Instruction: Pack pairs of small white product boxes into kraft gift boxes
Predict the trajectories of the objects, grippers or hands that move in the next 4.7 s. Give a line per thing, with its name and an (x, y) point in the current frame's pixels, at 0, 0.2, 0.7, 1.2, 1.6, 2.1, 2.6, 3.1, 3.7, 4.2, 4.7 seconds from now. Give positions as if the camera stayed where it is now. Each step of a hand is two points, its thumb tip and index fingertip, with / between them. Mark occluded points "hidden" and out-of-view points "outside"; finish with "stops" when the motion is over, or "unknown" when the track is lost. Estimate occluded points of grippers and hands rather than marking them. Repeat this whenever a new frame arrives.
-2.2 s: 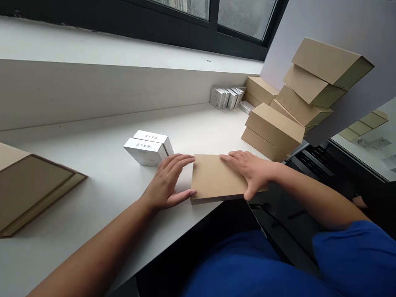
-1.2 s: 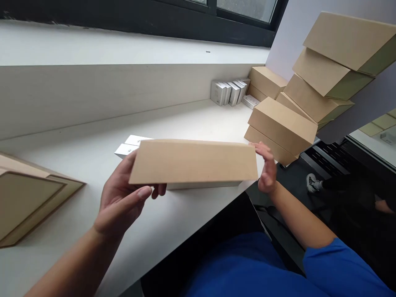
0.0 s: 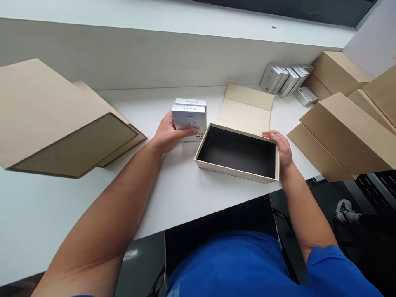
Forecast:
kraft gift box with hinged lid: (238, 147) (239, 149) (244, 158) (242, 158) (242, 154) (241, 155) (244, 149) (225, 149) (211, 141) stops
pair of small white product boxes: (189, 119) (178, 108) (239, 135) (254, 157) (257, 144) (254, 158) (255, 160) (243, 160) (231, 160) stops
left hand: (200, 133)/(192, 116) (192, 114)/(186, 103) (222, 110)/(237, 126) (256, 137)/(240, 138) (255, 128)/(243, 137) (258, 142)/(245, 139) (253, 159)/(234, 152) unknown
right hand: (270, 133)/(263, 135) (272, 133)/(263, 136) (280, 131)/(263, 138) (290, 132)/(263, 139) (289, 132)/(262, 140) (283, 132)/(261, 140) (274, 135)/(262, 141) (257, 140)/(248, 141) (256, 91)/(264, 89) (262, 87)/(280, 85) (264, 76)/(262, 80)

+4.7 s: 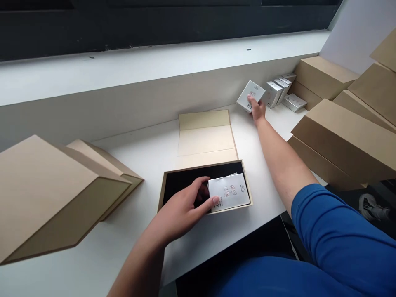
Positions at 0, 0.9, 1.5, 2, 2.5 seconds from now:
pair of small white product boxes: (251, 97) (165, 202) (185, 195) (187, 190) (188, 191)
left hand: (217, 195)/(211, 182) (102, 206)/(126, 177) (207, 191)/(198, 176) (201, 182)/(201, 170) (205, 186)/(199, 171)
right hand: (248, 93)/(247, 96) (159, 182)/(181, 184) (198, 194)/(209, 185) (197, 192)/(211, 180) (200, 192)/(210, 181)

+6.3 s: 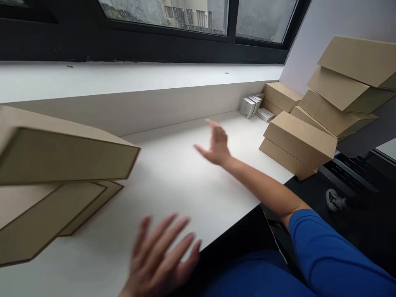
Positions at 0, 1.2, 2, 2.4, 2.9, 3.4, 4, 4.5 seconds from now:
kraft gift box with hinged lid: (65, 147) (127, 146) outside (91, 192) stops
pair of small white product boxes: (249, 107) (249, 107) (249, 107) (249, 107) (249, 107) (248, 105) (241, 106) (227, 118)
left hand: (197, 231)/(204, 225) (168, 183)/(137, 171) (199, 201)/(202, 190) (200, 202)/(200, 192) (198, 194)/(196, 182) (196, 192)/(196, 182) (196, 192)/(197, 183) (195, 191)/(189, 177)
right hand: (190, 149)/(203, 123) (143, 174)/(165, 140) (10, 171)/(24, 122) unknown

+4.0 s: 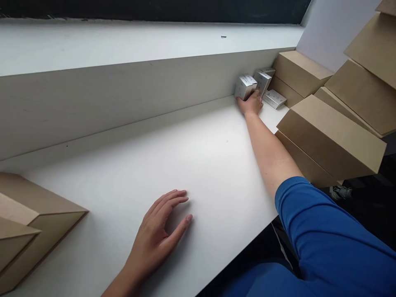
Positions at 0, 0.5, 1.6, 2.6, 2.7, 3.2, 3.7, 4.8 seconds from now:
pair of small white product boxes: (246, 87) (227, 106) (190, 138) (182, 130) (183, 130) (180, 129) (179, 132) (176, 145)
kraft gift box with hinged lid: (331, 136) (331, 136) (331, 136) (331, 136) (331, 136) (331, 136) (321, 132) (241, 210)
left hand: (188, 214)/(189, 201) (187, 212)/(180, 190) (210, 149)/(182, 134) (202, 139)/(173, 126) (202, 139)/(173, 126) (201, 137)/(171, 124) (203, 140)/(163, 120) (197, 216)/(184, 223)
right hand: (238, 99)/(251, 93) (221, 120)/(233, 112) (199, 153)/(202, 141) (196, 156)/(197, 137) (194, 156)/(198, 137) (262, 205)/(257, 149) (318, 151)/(349, 115) (245, 220)/(255, 172)

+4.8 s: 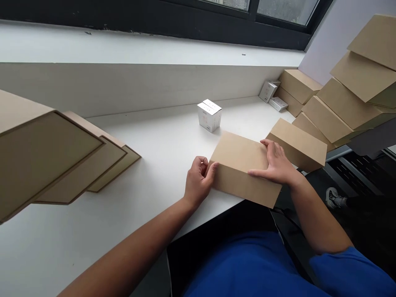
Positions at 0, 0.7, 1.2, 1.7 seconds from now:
kraft gift box with hinged lid: (246, 167) (239, 173) (237, 165) (232, 173)
left hand: (217, 162)/(207, 167) (213, 215)/(215, 195) (209, 197)/(206, 187) (185, 201)/(197, 165)
right hand: (248, 173)/(258, 145) (255, 140)/(256, 149) (259, 138)/(253, 142) (272, 148)/(255, 138)

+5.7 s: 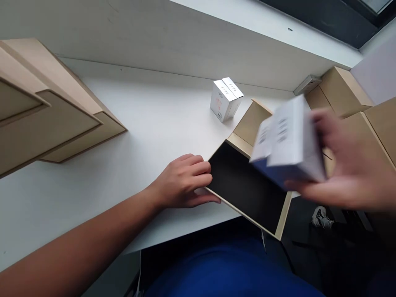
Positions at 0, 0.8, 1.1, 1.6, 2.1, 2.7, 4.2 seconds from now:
pair of small white product boxes: (226, 99) (226, 99) (226, 99) (226, 99) (220, 92) (244, 178) (239, 180)
kraft gift box with hinged lid: (251, 183) (251, 182) (251, 183) (252, 186) (252, 186) (247, 205) (252, 192)
pair of small white product boxes: (288, 144) (261, 193) (262, 207) (269, 210) stops
left hand: (222, 196)/(200, 187) (225, 199)/(201, 188) (226, 198)/(201, 189) (227, 201)/(203, 192) (225, 200)/(203, 191) (211, 207)/(208, 180) (219, 209)/(229, 170)
right hand: (275, 187)/(277, 142) (256, 211)/(262, 185) (233, 195)/(248, 200) (244, 101)/(250, 98) (210, 90)/(225, 74) (253, 180)/(217, 174) (260, 196)/(234, 156)

